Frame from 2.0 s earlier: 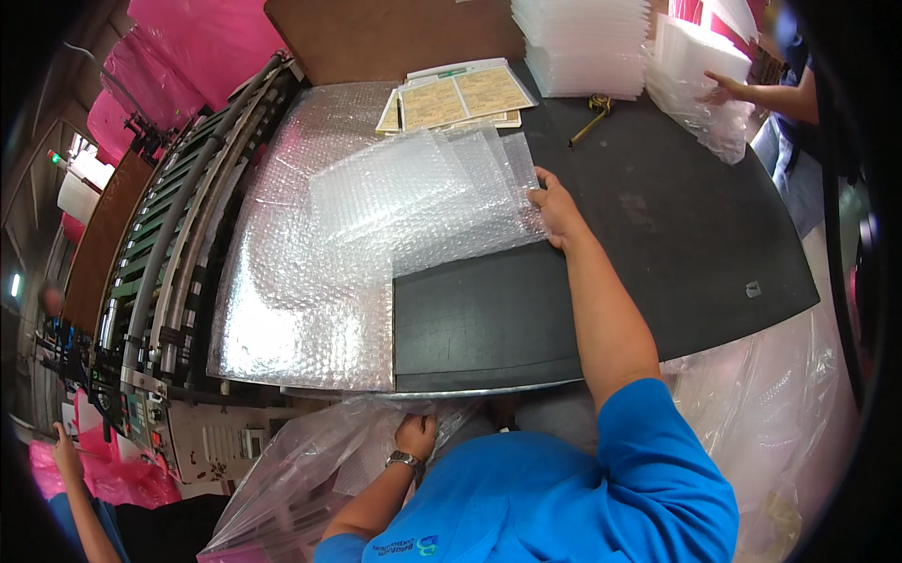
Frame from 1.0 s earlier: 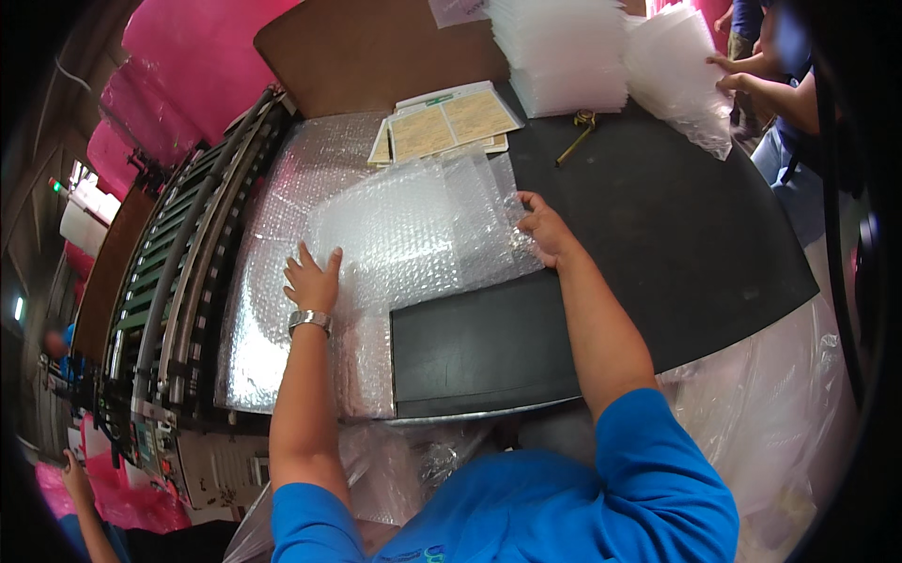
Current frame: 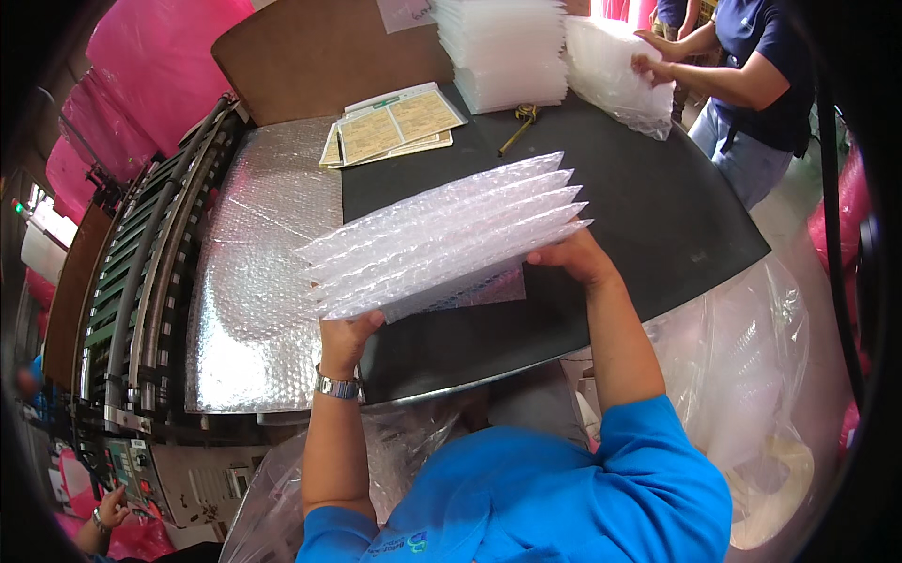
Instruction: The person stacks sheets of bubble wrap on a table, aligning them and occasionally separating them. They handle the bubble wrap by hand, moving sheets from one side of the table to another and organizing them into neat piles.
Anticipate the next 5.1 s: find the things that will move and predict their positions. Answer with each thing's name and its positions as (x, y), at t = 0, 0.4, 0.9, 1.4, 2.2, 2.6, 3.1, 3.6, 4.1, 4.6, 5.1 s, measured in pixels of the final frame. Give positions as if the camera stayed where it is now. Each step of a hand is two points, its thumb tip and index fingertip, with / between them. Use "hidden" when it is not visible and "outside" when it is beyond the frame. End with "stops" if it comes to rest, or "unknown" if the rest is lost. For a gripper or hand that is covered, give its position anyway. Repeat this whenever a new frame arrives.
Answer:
stack of clear bubble wrap sheets: (444, 242) (439, 244) (422, 262) (411, 270) (508, 324) (489, 339) (500, 337) (436, 271) (435, 262) (416, 241) (277, 218)
left hand: (384, 311)/(367, 282) (383, 318)/(359, 289) (398, 327)/(311, 262) (390, 316)/(365, 283) (440, 377)/(422, 330) (426, 395)/(409, 353) (445, 386)/(415, 335) (404, 351)/(387, 328) (403, 336)/(382, 317) (394, 318)/(359, 291) (294, 308)/(243, 314)
right hand: (531, 261)/(527, 195) (525, 273)/(517, 210) (493, 273)/(452, 188) (456, 266)/(431, 205) (507, 247)/(486, 207) (547, 230)/(542, 220) (638, 272)/(593, 183) (506, 282)/(498, 239) (504, 281)/(501, 241) (491, 268)/(493, 236) (492, 269)/(492, 238)

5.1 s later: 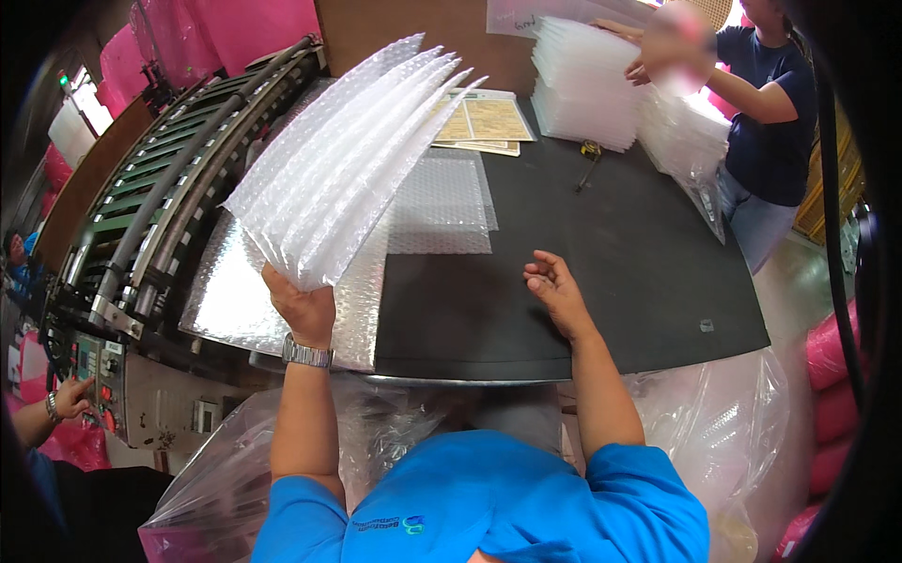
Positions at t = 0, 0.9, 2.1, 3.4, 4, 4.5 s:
stack of clear bubble wrap sheets: (345, 166) (273, 164) (328, 182) (722, 470) (710, 459) (710, 459)
left hand: (333, 259)/(276, 249) (283, 253)/(238, 250) (287, 240)/(333, 224) (485, 410)/(494, 402) (501, 439)/(502, 430) (503, 438)/(508, 425)
right hand: (530, 281)/(534, 254) (523, 289)/(528, 260) (519, 291)/(522, 265) (709, 498)/(695, 517) (439, 470)/(415, 423) (461, 427)/(448, 388)

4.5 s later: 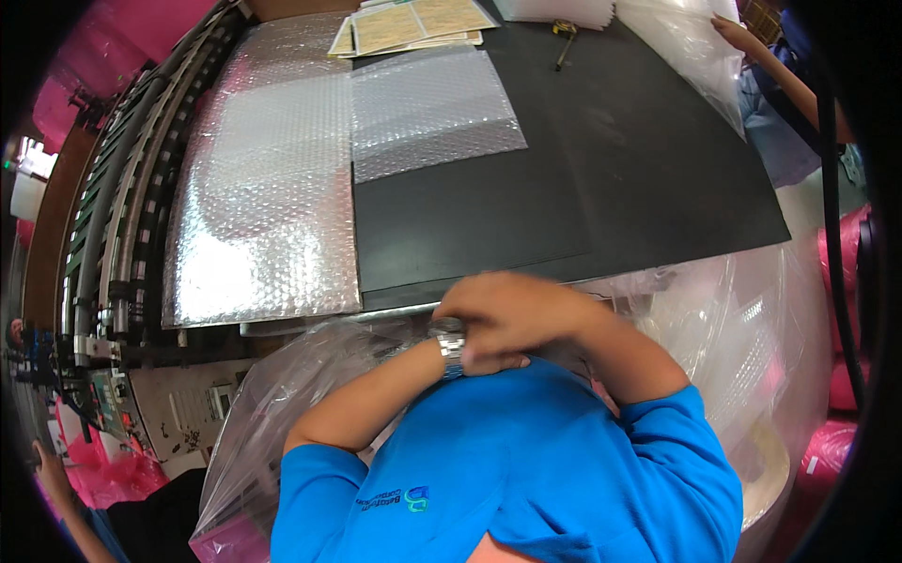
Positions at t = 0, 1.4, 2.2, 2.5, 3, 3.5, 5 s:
stack of clear bubble wrap sheets: (420, 113) (392, 109) (404, 127) (420, 122) (408, 123) hidden (412, 133)
left hand: (520, 355)/(524, 339) (333, 160)/(308, 142) (337, 125)/(309, 114) (343, 127)/(317, 94) (339, 135)/(339, 122) (340, 133)/(341, 125) (388, 174)/(381, 136)
right hand: (469, 355)/(448, 311) (457, 99)/(469, 89) (474, 105)/(482, 100) (477, 104)/(483, 102) (470, 109)/(471, 100) unknown

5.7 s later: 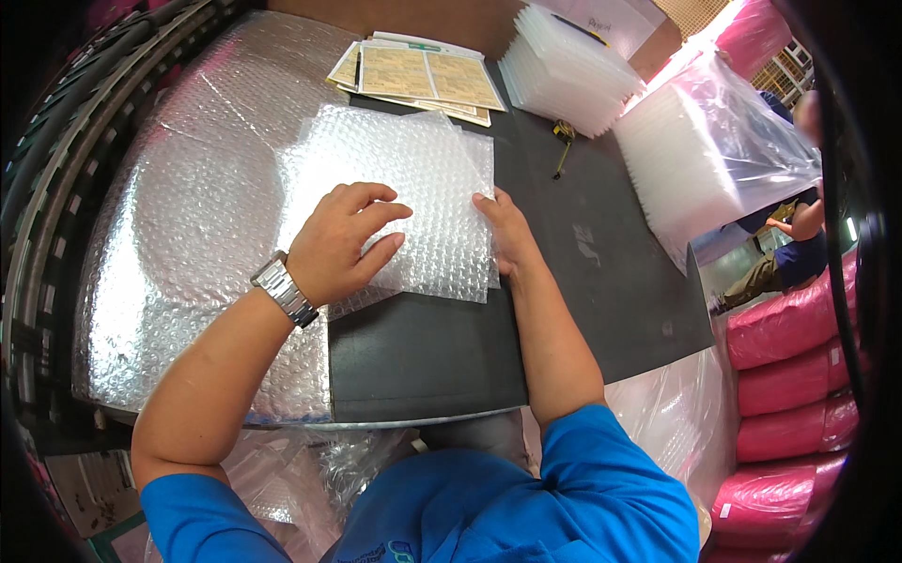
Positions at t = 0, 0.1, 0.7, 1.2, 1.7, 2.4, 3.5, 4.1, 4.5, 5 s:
stack of clear bubble wrap sheets: (395, 204) (395, 203) (391, 200) (395, 206) (487, 157) (493, 234) (508, 236) (439, 168) (455, 180) (396, 160)
left hand: (397, 240)/(403, 212) (399, 240)/(408, 212) (391, 239)/(405, 205) (352, 227)/(342, 178) (341, 242)/(255, 130) (390, 280)/(365, 233) (456, 331)/(405, 253) (375, 283)/(320, 249) (385, 295)/(324, 260) (303, 225)/(348, 208)
right hand: (475, 197)/(479, 190) (476, 198)/(480, 191) (475, 197)/(475, 189) (479, 198)/(472, 189) (557, 272)/(559, 195) (561, 307)/(564, 241) (567, 272)/(559, 213) (525, 260)/(528, 233) stops

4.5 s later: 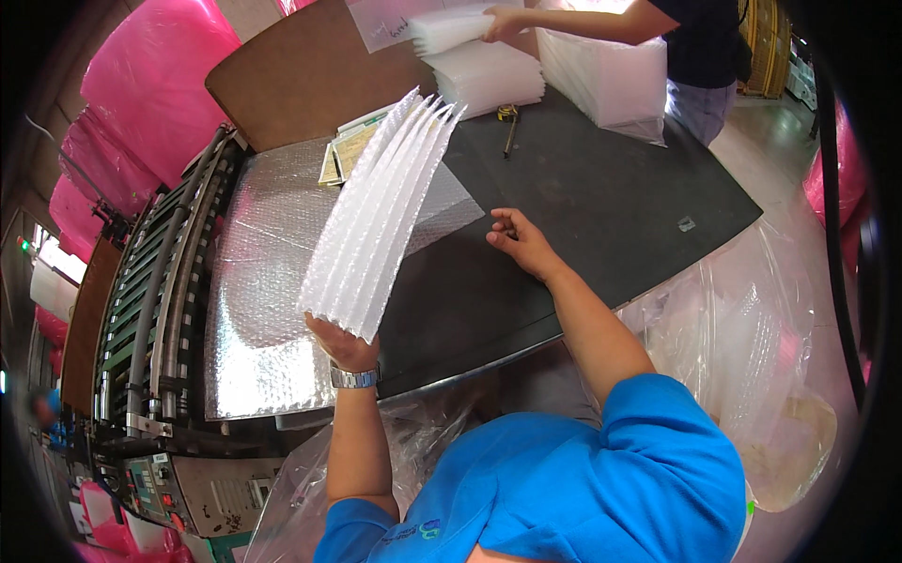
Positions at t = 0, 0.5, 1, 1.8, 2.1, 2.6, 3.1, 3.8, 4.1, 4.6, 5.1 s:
stack of clear bubble wrap sheets: (378, 214) (353, 220) (420, 234) (777, 357) (795, 267) (666, 194) (629, 190) stops
stack of clear bubble wrap sheets: (440, 208) (440, 208) (440, 208) (440, 208) (440, 208) (440, 208) (358, 224) (348, 235) (345, 236) (364, 231) (365, 227)
left hand: (368, 297)/(320, 290) (315, 280)/(341, 260) (384, 289)/(392, 275) (370, 257)/(369, 243) (374, 257)/(372, 245) (392, 259)/(391, 248) (350, 257)/(329, 240) (359, 248)/(348, 235) (357, 243)/(351, 232) stops
right hand: (488, 237)/(493, 215) (489, 237)/(493, 217) (505, 250)/(488, 227) (789, 403)/(780, 411) (799, 321)/(793, 311) (701, 209)/(715, 213) (464, 181)/(489, 166) (454, 208)/(452, 182) (452, 199)/(450, 186) stops

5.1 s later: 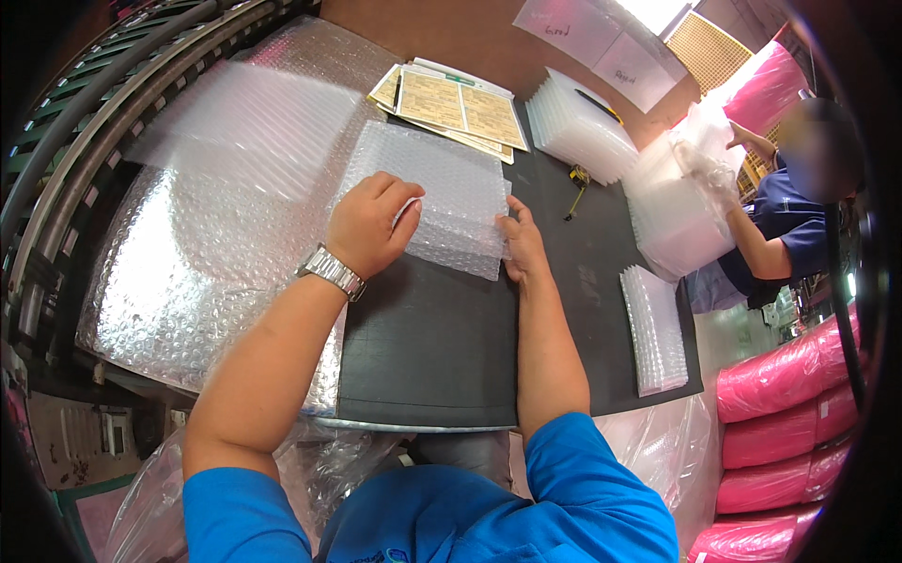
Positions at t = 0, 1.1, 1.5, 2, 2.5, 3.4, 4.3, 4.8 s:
stack of clear bubble wrap sheets: (430, 197) (404, 200) (411, 196) (410, 196) (410, 197) (428, 199) (406, 193) (411, 200)
left hand: (413, 205)/(415, 192) (417, 275)/(424, 233) (423, 219)/(428, 200) (423, 215)/(426, 204) (424, 217)/(426, 207) (408, 196)/(411, 173) (406, 256)/(401, 217) (432, 247)/(432, 226)
right hand: (498, 217)/(505, 199) (469, 220)/(486, 194) (478, 215)/(488, 198) (480, 213)/(491, 198) (480, 214)/(494, 199) (480, 215)/(490, 196) stops

